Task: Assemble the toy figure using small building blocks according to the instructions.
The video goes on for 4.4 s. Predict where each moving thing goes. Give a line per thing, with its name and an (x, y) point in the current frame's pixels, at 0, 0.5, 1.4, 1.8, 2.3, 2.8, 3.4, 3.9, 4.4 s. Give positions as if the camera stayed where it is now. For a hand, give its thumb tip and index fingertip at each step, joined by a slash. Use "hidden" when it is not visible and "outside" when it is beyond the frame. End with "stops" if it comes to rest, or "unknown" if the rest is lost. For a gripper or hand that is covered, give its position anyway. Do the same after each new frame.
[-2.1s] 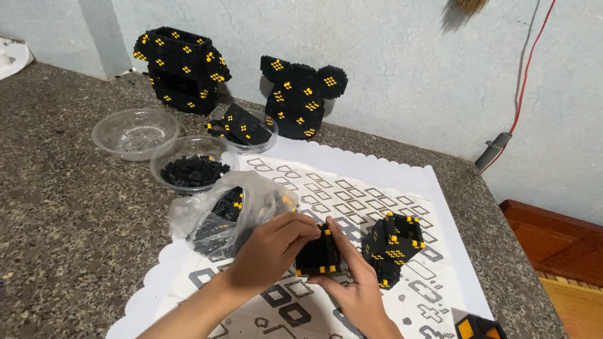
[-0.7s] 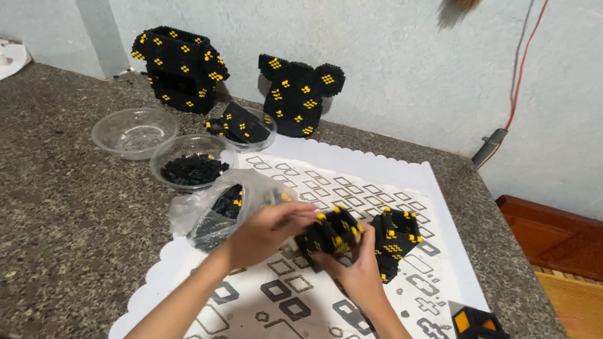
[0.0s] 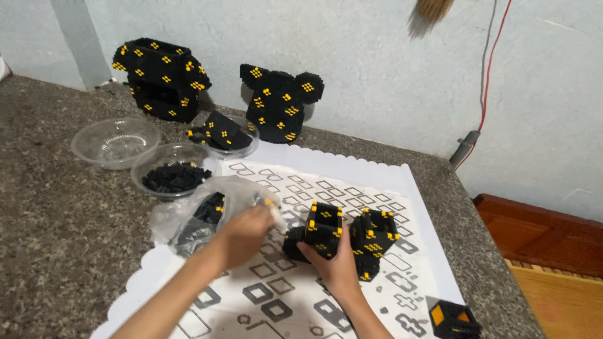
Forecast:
small white plastic hammer: (277, 218) (328, 194) (325, 194) (313, 191) (321, 202) (307, 194) (316, 189) (317, 202) (317, 209)
left hand: (252, 225)/(265, 238) (325, 192)/(311, 215) (323, 194)/(315, 207) (320, 186)/(317, 198) (321, 195)/(325, 204) (302, 196)/(315, 176) (307, 187)/(317, 158) (306, 205)/(316, 194) (309, 204)/(325, 200)
right hand: (302, 244)/(328, 215) (309, 246)/(337, 213) (310, 245)/(335, 212) (308, 244)/(335, 219) (320, 244)/(337, 216) (325, 247)/(336, 209) (328, 247)/(345, 201) (307, 244)/(327, 208) (305, 245)/(323, 209)

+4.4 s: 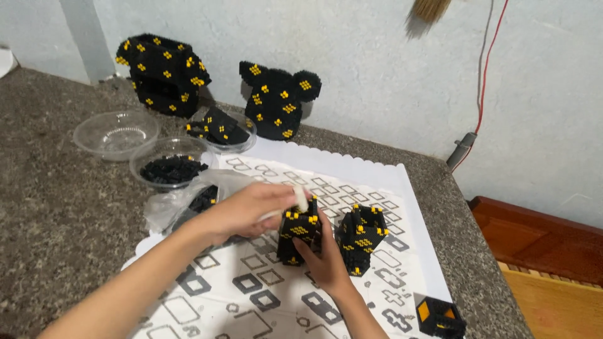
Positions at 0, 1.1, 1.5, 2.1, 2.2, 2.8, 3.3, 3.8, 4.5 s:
small white plastic hammer: (298, 200) (270, 181) (277, 214) (275, 214) (275, 215) (245, 228) stops
left hand: (297, 199)/(314, 195) (271, 183)/(285, 171) (282, 223)/(290, 217) (279, 223)/(285, 214) (279, 222)/(283, 211) (242, 229)/(244, 241) (267, 230)/(248, 244) (234, 201)/(236, 207) (219, 217)/(219, 220)

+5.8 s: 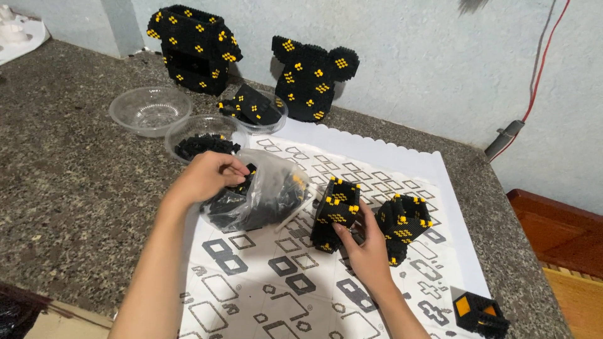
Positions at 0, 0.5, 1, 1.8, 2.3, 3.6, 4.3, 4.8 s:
left hand: (242, 180)/(249, 176) (243, 180)/(252, 170) (335, 222)/(345, 217) (338, 221)/(347, 207) (336, 223)/(343, 221) (341, 224)/(347, 223) (337, 228)/(337, 225) (333, 225)/(335, 226)

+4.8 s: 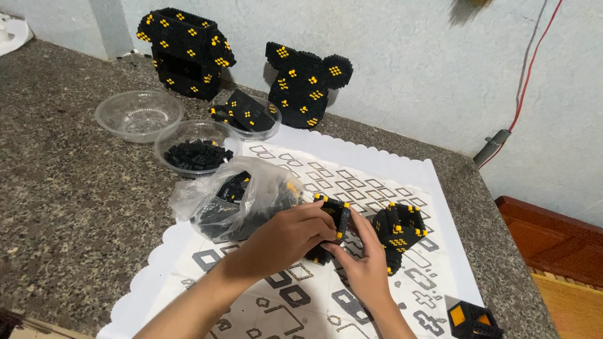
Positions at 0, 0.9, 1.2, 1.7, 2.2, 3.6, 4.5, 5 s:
small white plastic hammer: hidden hidden hidden hidden hidden hidden (357, 184) (357, 230)
left hand: (329, 235)/(331, 236) (328, 237)/(329, 237) (320, 235)/(321, 249) (323, 238)/(324, 245) (315, 237)/(324, 242) (298, 218)/(288, 226) (306, 229)/(339, 175) (304, 264)/(344, 223)
right hand: (331, 244)/(350, 209) (332, 245)/(347, 209) (329, 246)/(347, 206) (333, 245)/(347, 207) (332, 246)/(345, 205) (339, 236)/(357, 210) stops

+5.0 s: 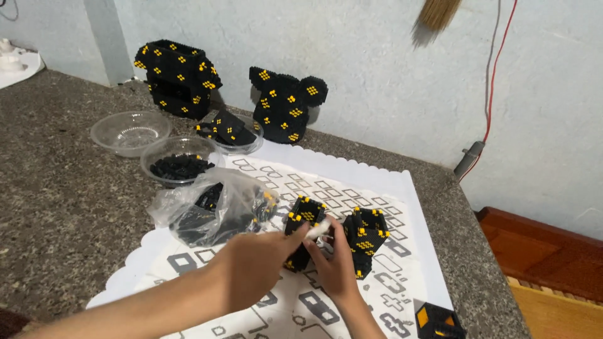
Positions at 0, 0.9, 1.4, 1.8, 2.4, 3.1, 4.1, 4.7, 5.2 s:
small white plastic hammer: (318, 231) (319, 195) (319, 213) (319, 212) (288, 200) hidden (274, 226) stops
left hand: (267, 263)/(306, 225) (276, 224)/(309, 188) (276, 240)/(311, 207) (278, 237)/(313, 206) (277, 204)/(284, 203) (281, 227)/(285, 222) (211, 204)/(226, 181) (206, 205)/(210, 212) (210, 209)/(219, 209)

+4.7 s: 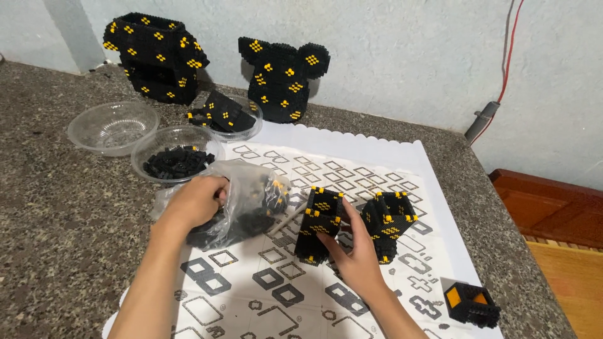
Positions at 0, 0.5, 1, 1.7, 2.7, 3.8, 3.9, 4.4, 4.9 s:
small white plastic hammer: (287, 217) (287, 217) (287, 217) hidden hidden hidden hidden hidden (293, 205)
left hand: (210, 199)/(216, 206) (216, 203)/(226, 202) (218, 182)/(227, 183) (316, 221)/(324, 217) (315, 221)/(323, 218) (311, 217)/(323, 221) (311, 216)/(322, 220) (318, 212)/(331, 213) (257, 218)/(274, 219)

